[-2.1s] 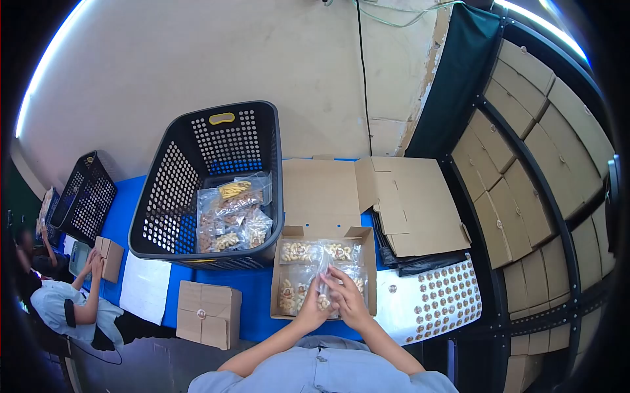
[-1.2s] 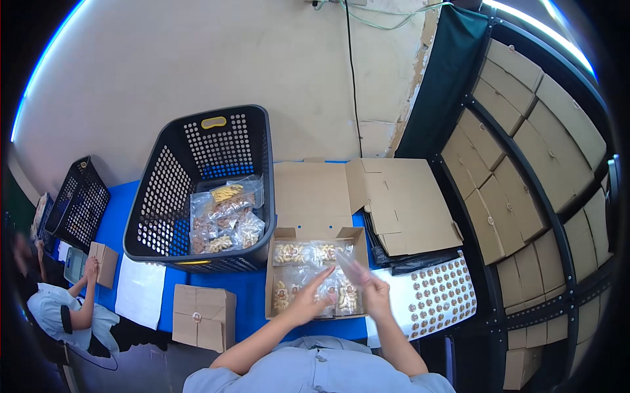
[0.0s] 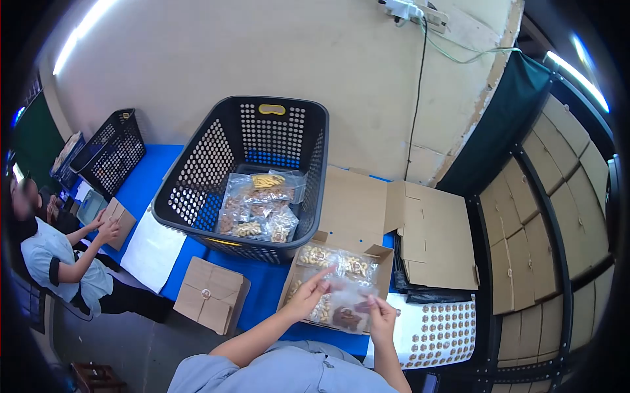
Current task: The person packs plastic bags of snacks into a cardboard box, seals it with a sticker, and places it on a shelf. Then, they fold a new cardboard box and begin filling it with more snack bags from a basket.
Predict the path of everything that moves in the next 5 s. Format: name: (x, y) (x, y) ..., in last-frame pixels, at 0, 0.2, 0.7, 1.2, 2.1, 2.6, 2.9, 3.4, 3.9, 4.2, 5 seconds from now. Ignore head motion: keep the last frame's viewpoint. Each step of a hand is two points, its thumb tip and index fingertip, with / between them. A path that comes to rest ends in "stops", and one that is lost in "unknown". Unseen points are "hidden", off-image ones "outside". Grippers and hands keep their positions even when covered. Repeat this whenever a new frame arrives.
clear bag of brown snacks: (348, 307) (359, 294) (357, 298) (382, 298) (351, 300) (298, 305) (292, 306) (299, 303) (329, 301) (325, 305) (329, 294)
left hand: (332, 286)/(339, 278) (340, 301)/(345, 279) (348, 306)/(353, 295) (346, 294)/(352, 278) (343, 308)/(348, 298) (299, 313)/(295, 294) (267, 298)/(272, 289) (295, 305)/(304, 302) (329, 320)/(327, 289) (330, 311)/(332, 295) (329, 301)/(331, 294)
right hand: (368, 299)/(360, 298) (365, 300)/(365, 289) (357, 294)/(371, 278) (404, 284)/(394, 281) (369, 290)/(369, 283) (316, 298)/(309, 300) (304, 299)/(295, 296) (302, 307)/(306, 294) (337, 305)/(332, 297) (332, 307)/(331, 294) (349, 289)/(343, 281)

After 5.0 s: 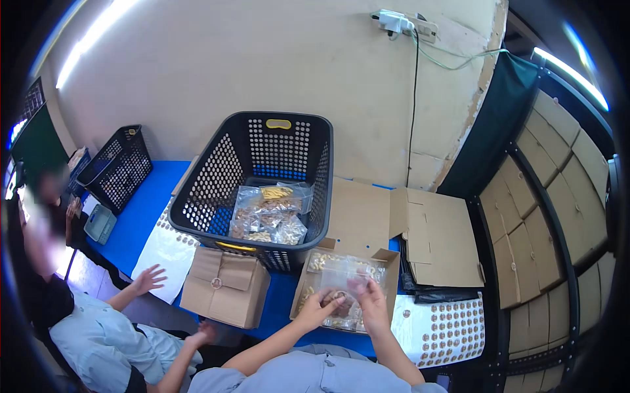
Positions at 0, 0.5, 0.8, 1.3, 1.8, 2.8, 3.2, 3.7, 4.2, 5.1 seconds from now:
clear bag of brown snacks: (342, 293) (347, 302) (346, 304) (392, 261) (364, 267) stops
clear bag of pale snacks: (259, 236) (259, 236) (259, 236) (259, 236) (259, 236) (259, 236) (259, 236) (259, 236) (251, 237) (271, 213)
left hand: (342, 299)/(343, 294) (348, 316)/(349, 302) (337, 299)/(342, 299) (339, 278)/(341, 263) (335, 274)/(334, 259) (334, 305)/(337, 288) (339, 276)/(348, 260) (221, 182)/(223, 183) (220, 188)/(220, 188) (218, 192)/(216, 194)
right hand: (360, 286)/(354, 279) (367, 291)/(364, 288) (355, 306)/(351, 305) (406, 263)/(406, 262) (367, 275)/(375, 258) (387, 267)/(383, 262) (381, 243)/(375, 238) (288, 168)/(280, 164) (263, 247)/(263, 248) (284, 215)/(282, 207)

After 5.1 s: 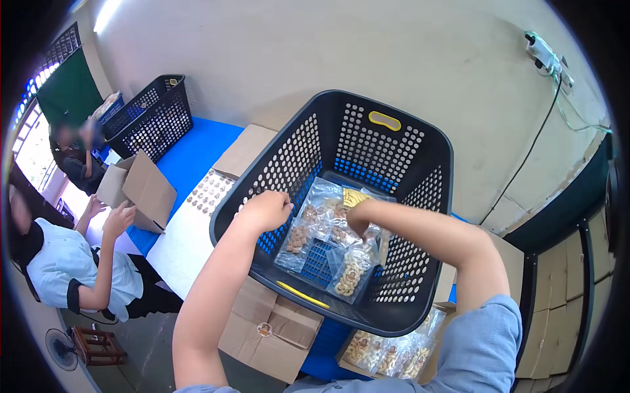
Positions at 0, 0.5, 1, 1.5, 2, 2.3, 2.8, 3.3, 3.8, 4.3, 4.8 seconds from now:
clear bag of brown snacks: (296, 242) (302, 242) (428, 286) (438, 377) (435, 392) (434, 388) (454, 374) (445, 386) (444, 367) (445, 373) (438, 368)
left hand: (291, 207)/(285, 207) (283, 201)/(277, 206) (407, 282)/(407, 261) (428, 381)/(432, 373) outside/(434, 382) outside/(432, 375) (436, 380)/(440, 355) outside/(442, 377) (433, 368)/(433, 355) (430, 374)/(435, 362) (422, 362)/(423, 355)
right hand: (366, 245)/(363, 230) (319, 252)/(313, 243) (456, 293)/(478, 270) (442, 378)/(436, 367) (445, 383)/(443, 377) (436, 383)/(432, 381) (463, 380)/(456, 366) (448, 374)/(444, 375) (443, 362)/(449, 353) (461, 361)/(456, 358) (441, 365)/(442, 354)

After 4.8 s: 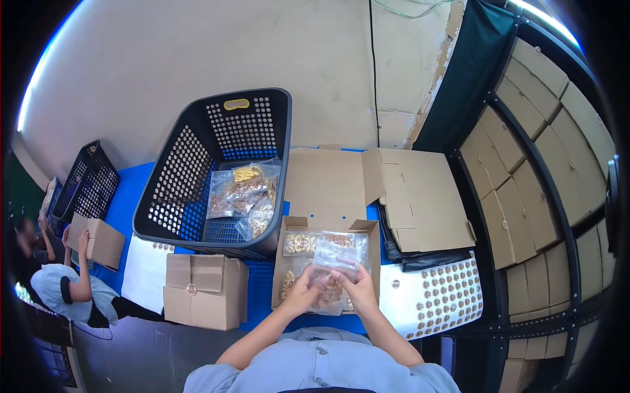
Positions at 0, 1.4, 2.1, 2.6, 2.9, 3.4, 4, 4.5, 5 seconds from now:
flat cardboard box with hinged lid: (327, 258) (326, 262) (327, 252) (347, 256) (360, 267) (362, 281) (364, 291) (344, 281) (329, 259)
clear bag of brown snacks: (333, 276) (324, 260) (324, 260) (324, 260) (324, 260) (324, 260) hidden hidden hidden
left hand: (320, 276)/(323, 271) (287, 275)/(277, 263) (286, 272)/(276, 257) (300, 271)/(293, 255) (314, 276)/(312, 261) (324, 213)/(320, 204) (319, 272)/(319, 257) (302, 285)/(299, 266) (291, 268)/(277, 250)
right hand: (337, 273)/(337, 262) (369, 211)/(368, 221) (360, 194)/(361, 196) (398, 203)/(394, 202) (437, 232)/(431, 223) (445, 260)/(439, 249) (425, 303)/(427, 291) (384, 293)/(399, 269) (364, 260)/(377, 241)

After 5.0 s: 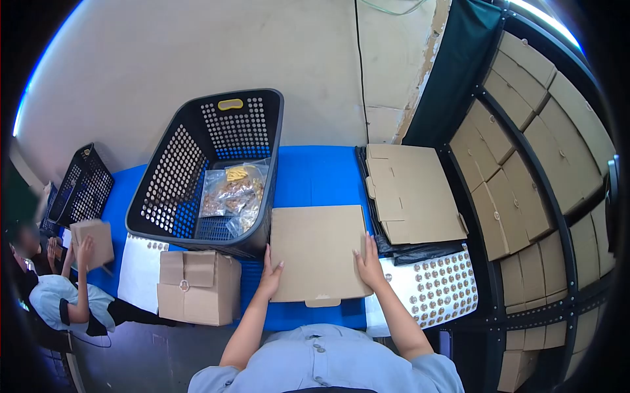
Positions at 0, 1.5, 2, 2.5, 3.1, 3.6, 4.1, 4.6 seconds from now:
flat cardboard box with hinged lid: (320, 253) (330, 244) stops
round sticker: hidden hidden (415, 300) (423, 291) (358, 288) (353, 282) (339, 284) (340, 285)
left hand: (283, 263)/(268, 245) (296, 263)/(281, 246) (292, 263)/(281, 247) (294, 262)/(282, 244) (352, 290)/(350, 291) (346, 281)/(350, 284) (336, 282)/(341, 280) (329, 264)/(331, 254)
right hand: (355, 253)/(368, 234) (354, 279)/(354, 265) (411, 302)/(414, 299) (423, 295)/(423, 294) (362, 292)/(358, 290) (354, 292)/(358, 287) (343, 289)/(340, 289) (344, 287)/(341, 292)

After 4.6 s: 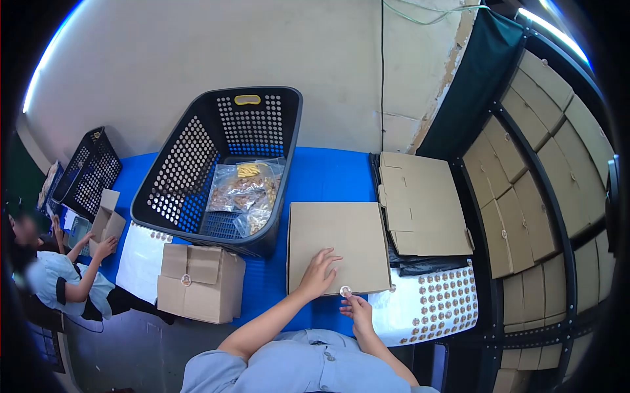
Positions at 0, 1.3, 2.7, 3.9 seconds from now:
flat cardboard box with hinged lid: (338, 248) (338, 248) (338, 248) (453, 324)
left hand: (336, 271)/(339, 260) (345, 292)/(345, 262) (339, 299)/(339, 266) (371, 313)/(381, 291)
right hand: (349, 295)/(345, 299) (349, 296)/(346, 302) (401, 277)/(393, 293) outside

